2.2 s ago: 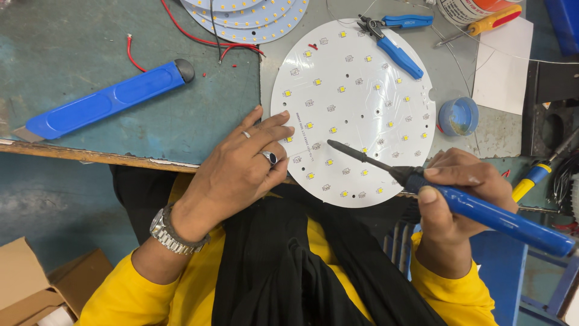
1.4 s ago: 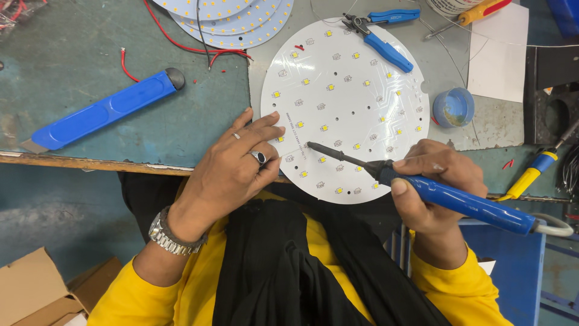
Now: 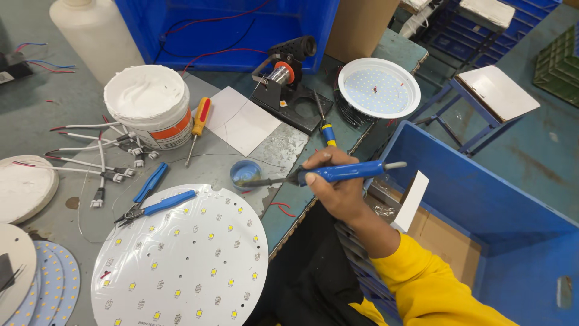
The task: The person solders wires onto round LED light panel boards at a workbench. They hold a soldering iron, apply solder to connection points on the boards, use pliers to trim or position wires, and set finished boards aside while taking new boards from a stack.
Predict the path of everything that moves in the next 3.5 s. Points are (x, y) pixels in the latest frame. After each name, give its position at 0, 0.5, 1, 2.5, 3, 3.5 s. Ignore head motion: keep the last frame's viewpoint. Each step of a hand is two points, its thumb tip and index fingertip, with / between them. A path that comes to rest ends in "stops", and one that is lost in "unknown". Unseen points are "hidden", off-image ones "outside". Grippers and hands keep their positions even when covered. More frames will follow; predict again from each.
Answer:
blue soldering iron: (317, 176) (287, 211) (280, 222) (268, 249) (263, 264) (302, 170)
right hand: (308, 176)/(309, 167) (279, 217)/(276, 204) (270, 231)/(268, 216) (255, 257)/(256, 235) (246, 268)/(251, 249) (292, 172)/(301, 164)

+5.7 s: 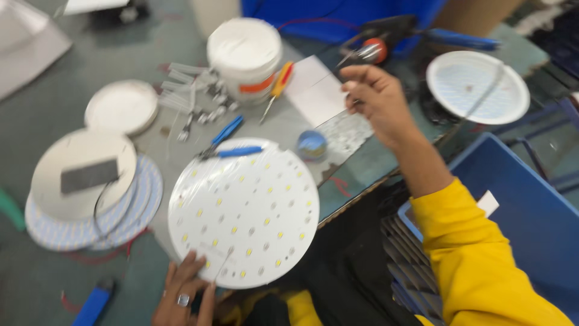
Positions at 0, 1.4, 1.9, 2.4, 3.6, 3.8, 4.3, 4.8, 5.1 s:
blue-handled cutting pliers: (226, 145) (242, 159) (251, 185) (236, 221) (238, 231) (239, 226) (220, 137) (235, 137) (235, 137)
small blue flux cup: (311, 145) (311, 145) (311, 145) (311, 145) (311, 145) (311, 145) (311, 145) (311, 145) (322, 153)
short piece of solder wire: (222, 267) hidden (216, 268) (230, 258) (228, 258) (228, 258) hidden hidden hidden
right hand: (348, 87)/(344, 76) (240, 175)/(228, 153) (261, 215)/(238, 196) (264, 239)/(231, 229) (270, 221)/(235, 224) (267, 223)/(241, 219) (232, 142)/(217, 126) (328, 165)/(318, 107) (323, 172)/(335, 115)

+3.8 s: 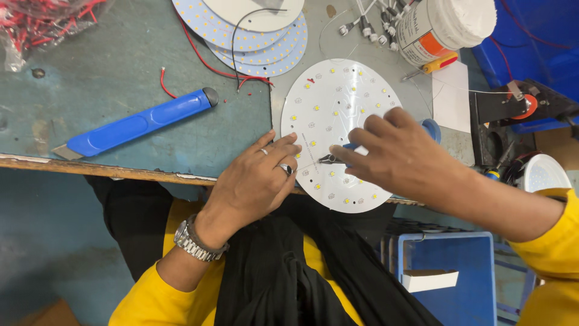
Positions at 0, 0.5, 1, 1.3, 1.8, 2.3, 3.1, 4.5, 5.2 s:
blue-handled cutting pliers: (348, 150) (369, 63) (382, 74) stops
small blue flux cup: (431, 130) (431, 130) (431, 130) (430, 151) (413, 171) (414, 171) (411, 168) (429, 141) (434, 139)
short piece of solder wire: (305, 167) hidden hidden hidden (381, 184) (380, 184) (376, 184) (333, 186) (220, 172)
left hand: (293, 173)/(290, 164) (290, 172)/(288, 169) (288, 170)/(285, 166) (338, 177)/(337, 174) (373, 190)/(368, 196) (370, 192)/(366, 198) (366, 194)/(367, 192) (322, 195)/(320, 192) (212, 183)/(206, 180)
right hand: (359, 167)/(342, 145) (364, 77)/(365, 51) (407, 163)/(445, 112) (403, 165)/(464, 131) (379, 185)/(447, 165) (380, 184)/(454, 166) (381, 186)/(461, 151) (402, 151)/(464, 126) (557, 149)/(563, 161)

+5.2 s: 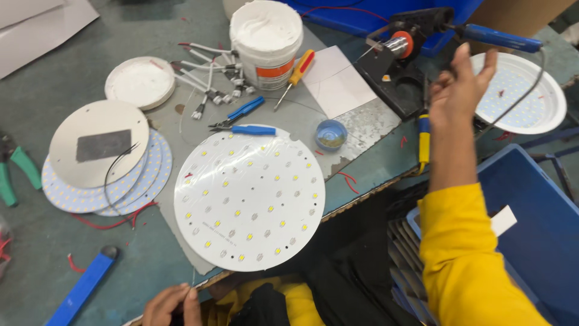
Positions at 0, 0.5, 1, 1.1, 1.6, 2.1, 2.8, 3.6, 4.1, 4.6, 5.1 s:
blue soldering iron: (481, 34) (430, 75) (387, 110) (379, 117) (348, 185) (304, 216) (282, 223) (273, 234) (267, 255) (301, 205) (423, 121)
short piece of solder wire: (194, 275) (204, 270) (210, 259) (214, 260) (221, 260) (221, 259) (221, 258) (221, 258) (224, 255) (224, 254) (224, 262)
left hand: (192, 289)/(184, 291) (202, 284)/(195, 282) (206, 271)/(200, 272) (208, 269)/(202, 270) (215, 268)/(207, 277) (215, 268)/(207, 277) (214, 268)/(206, 271) (215, 269)/(205, 273) (218, 266)/(211, 269) (217, 266)/(210, 268) (218, 272)/(212, 271)

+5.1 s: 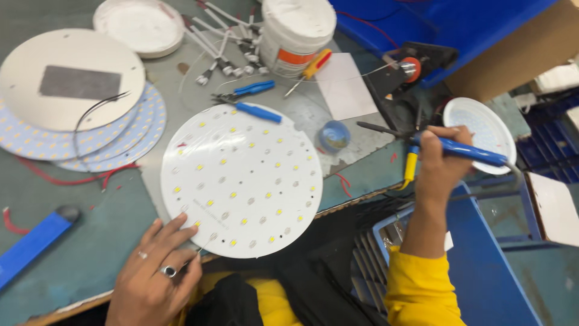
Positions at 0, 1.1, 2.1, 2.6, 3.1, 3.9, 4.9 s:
blue soldering iron: (434, 143) (438, 168) (438, 169) (438, 165) (436, 161) (321, 232) (312, 232)
left hand: (196, 256)/(190, 254) (194, 258)/(188, 258) (197, 256)/(192, 256) (196, 255)/(192, 257) (199, 252)/(194, 252) (201, 247)/(197, 247) (204, 247)/(197, 248)
right hand: (429, 132)/(431, 134) (434, 160)/(436, 161) (435, 160)/(438, 164) (439, 157)/(441, 162) (458, 158)/(443, 157) (301, 233)/(311, 215) (290, 233)/(295, 216)

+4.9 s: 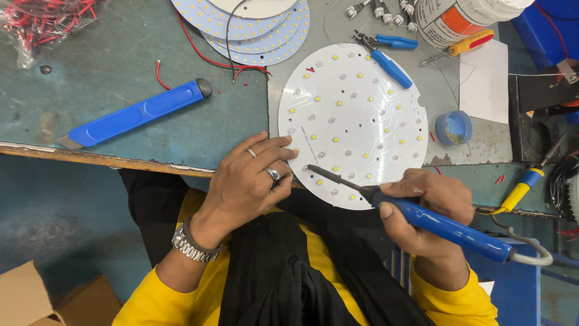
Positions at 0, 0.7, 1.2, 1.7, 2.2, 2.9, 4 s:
blue soldering iron: (407, 211) hidden hidden (412, 169) (416, 185) (409, 196) (412, 196)
left hand: (288, 176)/(283, 174) (301, 159)/(292, 151) (299, 155)/(293, 149) (297, 170)/(291, 151) (283, 171)/(279, 171) stops

